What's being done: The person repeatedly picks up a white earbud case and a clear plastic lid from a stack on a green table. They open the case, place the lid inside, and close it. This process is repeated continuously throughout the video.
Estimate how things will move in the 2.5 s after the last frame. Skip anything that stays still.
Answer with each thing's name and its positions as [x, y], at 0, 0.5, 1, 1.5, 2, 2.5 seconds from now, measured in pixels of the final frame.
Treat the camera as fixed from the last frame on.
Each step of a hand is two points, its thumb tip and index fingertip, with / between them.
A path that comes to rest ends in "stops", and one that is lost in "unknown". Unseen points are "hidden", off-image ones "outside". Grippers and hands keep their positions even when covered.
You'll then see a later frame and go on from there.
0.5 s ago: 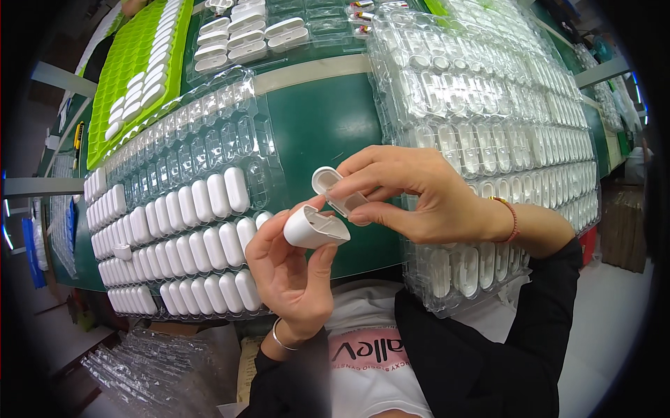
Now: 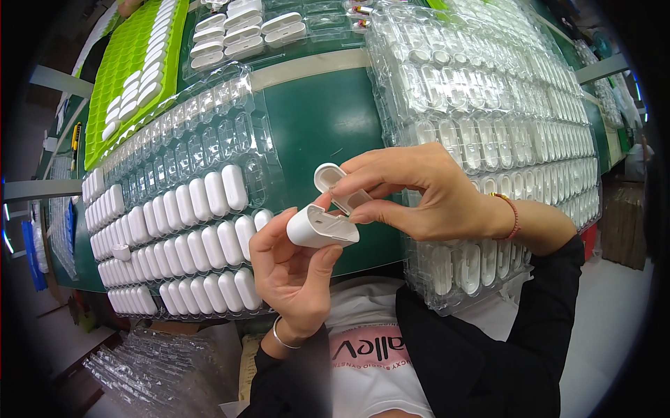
white earbud case body: [321, 228] [327, 227] [323, 217] [329, 215] [328, 217] [334, 231]
left hand: [335, 247]/[284, 207] [337, 244]/[298, 209] [321, 234]/[294, 193] [330, 235]/[302, 191] [330, 236]/[301, 194] [341, 253]/[312, 210]
right hand: [362, 218]/[334, 196] [364, 211]/[343, 193] [358, 206]/[342, 188] [355, 202]/[344, 192] [358, 204]/[347, 195] [370, 208]/[354, 207]

